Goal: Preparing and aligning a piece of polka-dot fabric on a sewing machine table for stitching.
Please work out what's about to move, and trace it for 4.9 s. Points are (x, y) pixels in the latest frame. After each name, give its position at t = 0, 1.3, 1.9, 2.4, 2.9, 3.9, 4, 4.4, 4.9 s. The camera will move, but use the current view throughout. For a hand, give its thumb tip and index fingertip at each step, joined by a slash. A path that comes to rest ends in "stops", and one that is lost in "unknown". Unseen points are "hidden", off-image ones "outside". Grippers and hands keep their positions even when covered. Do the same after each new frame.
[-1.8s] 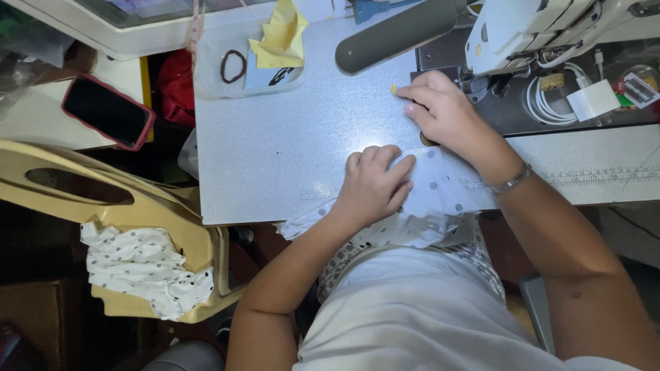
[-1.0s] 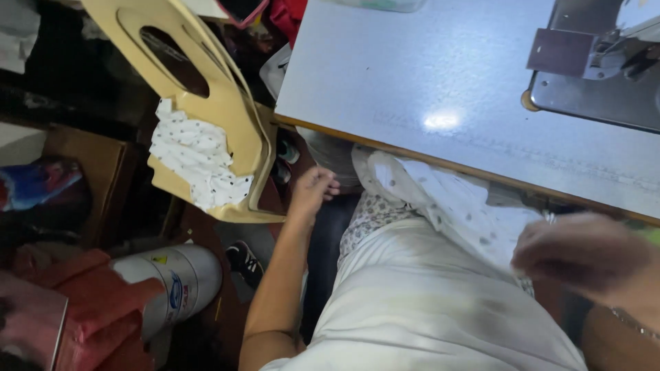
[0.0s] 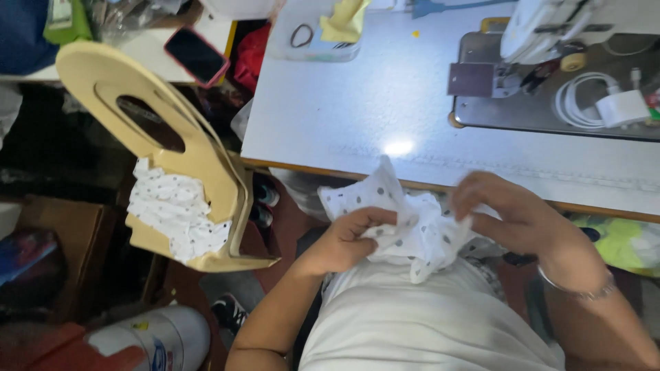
white polka-dot garment: (412, 225) (359, 115) (340, 115) (334, 142) (335, 167) (288, 167) (266, 155) (329, 166) (313, 155)
left hand: (372, 241)/(397, 219) (290, 68)/(274, 73) (272, 80)/(268, 63) (274, 125)/(309, 120) (392, 185)/(402, 190) (184, 203)/(150, 157) (119, 206)/(87, 176) (313, 148)/(328, 128) (337, 141)/(347, 138)
right hand: (467, 218)/(459, 222) (452, 55)/(450, 56) (366, 12)/(364, 9) (413, 95)/(391, 104) (367, 167)/(368, 178) (419, 125)/(396, 135) (426, 109)/(405, 120) (339, 97)/(322, 113) (294, 67)/(269, 83)

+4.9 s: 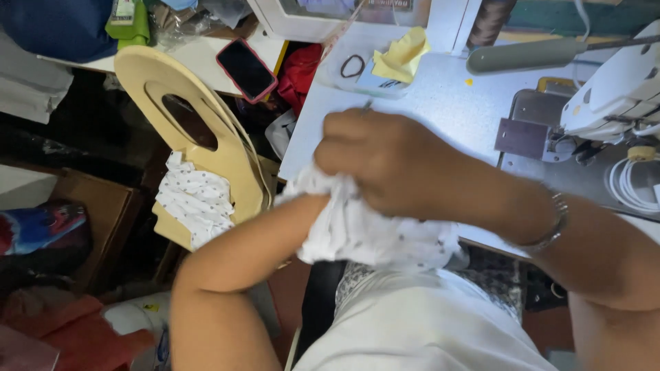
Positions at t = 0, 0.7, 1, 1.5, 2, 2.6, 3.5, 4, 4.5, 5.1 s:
white polka-dot garment: (366, 229) (337, 224) (344, 222) (405, 187) (394, 199) (406, 188) (334, 186) (223, 151) (268, 176) (375, 223)
left hand: (385, 206)/(395, 203) (312, 200)/(323, 201) (338, 175)/(356, 150) (343, 211)/(326, 211) (354, 177)/(363, 164) (320, 131)/(309, 109) (151, 176)/(138, 168) unknown
right hand: (366, 155)/(342, 173) (406, 191)/(385, 202) (423, 199)/(389, 195) (457, 152)/(460, 135) (453, 196)/(437, 192) (484, 185)/(482, 180) (474, 137)/(461, 127) (313, 59)/(298, 60) (283, 14)/(276, 38) (512, 238)/(459, 240)

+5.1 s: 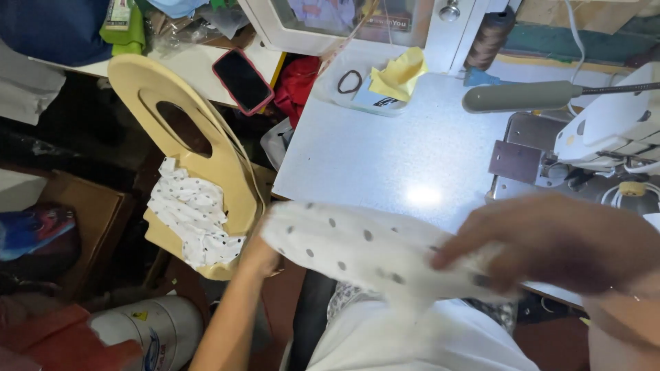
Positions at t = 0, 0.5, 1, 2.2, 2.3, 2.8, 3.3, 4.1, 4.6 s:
white polka-dot garment: (371, 253) (397, 188) (384, 174) (397, 186) (400, 184) (395, 184) (397, 185) (411, 185) (403, 185)
left hand: (278, 167)/(267, 135) (297, 156)/(304, 127) (501, 214)/(515, 186) (522, 228)/(530, 226) (525, 228)/(530, 227) (526, 223)/(523, 219) (524, 221)/(536, 205) (524, 168)/(529, 140) (531, 173)/(540, 144)
right hand: (510, 281)/(456, 276) (547, 222)/(529, 221) (521, 233)/(509, 233) (528, 235)/(520, 242) (534, 232)/(528, 238) (528, 232)/(525, 233) (524, 232)/(525, 236) (512, 264)/(514, 256) (509, 259)/(506, 258)

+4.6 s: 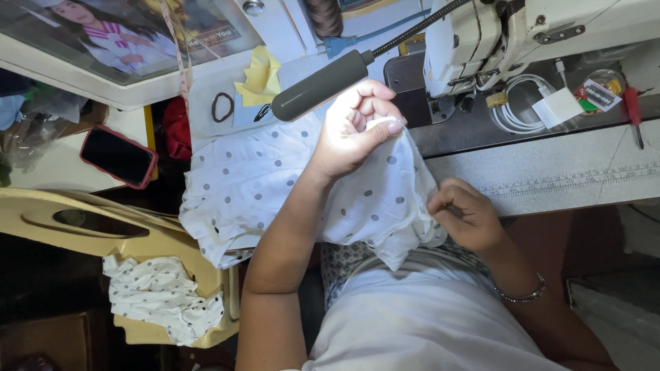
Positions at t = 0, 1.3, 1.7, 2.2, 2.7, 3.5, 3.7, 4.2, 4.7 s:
white polka-dot garment: (299, 191) (298, 194) (219, 296) (349, 203) (347, 199) (348, 192) (354, 193) (359, 193) (357, 199)
white charger with coiled cable: (538, 105) (538, 105) (538, 105) (538, 105) (538, 105) (538, 105) (538, 105) (529, 84) (518, 79)
left hand: (398, 126)/(392, 94) (383, 160)/(372, 135) (221, 249)/(209, 253) (395, 123)/(384, 110) (407, 119)/(403, 105) (412, 131)/(411, 99) (410, 129)/(407, 100) stops
right hand: (433, 205)/(430, 206) (436, 209)/(435, 200) outside (471, 178)/(463, 175) (423, 155)/(436, 125) (420, 128)/(420, 131) (443, 129)/(445, 121) (511, 109)/(537, 78) (504, 102)/(511, 94)

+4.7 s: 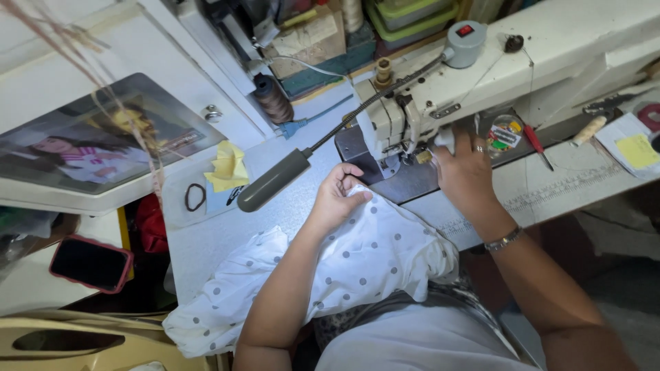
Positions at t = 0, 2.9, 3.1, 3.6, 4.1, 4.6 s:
small razor blade packet: (504, 135) (504, 135) (504, 135) (530, 119) (508, 124) (509, 123)
right hand: (438, 160)/(441, 154) (540, 101)/(516, 85) (510, 173)/(502, 154) (536, 123)/(537, 119) (521, 133)/(514, 120) (528, 137)/(520, 120)

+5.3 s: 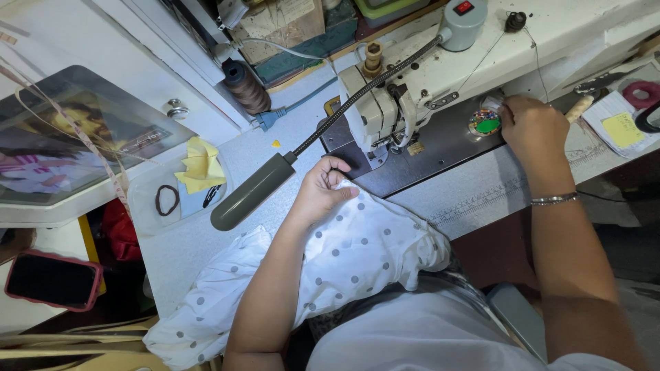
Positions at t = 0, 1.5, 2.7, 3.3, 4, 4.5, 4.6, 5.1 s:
right hand: (505, 108)/(507, 110) (486, 113)/(497, 99) (507, 118)/(500, 117) (500, 139)/(493, 138) (419, 220)/(416, 220) (384, 216)/(379, 215) (383, 214)/(379, 214) (381, 209)/(381, 213)

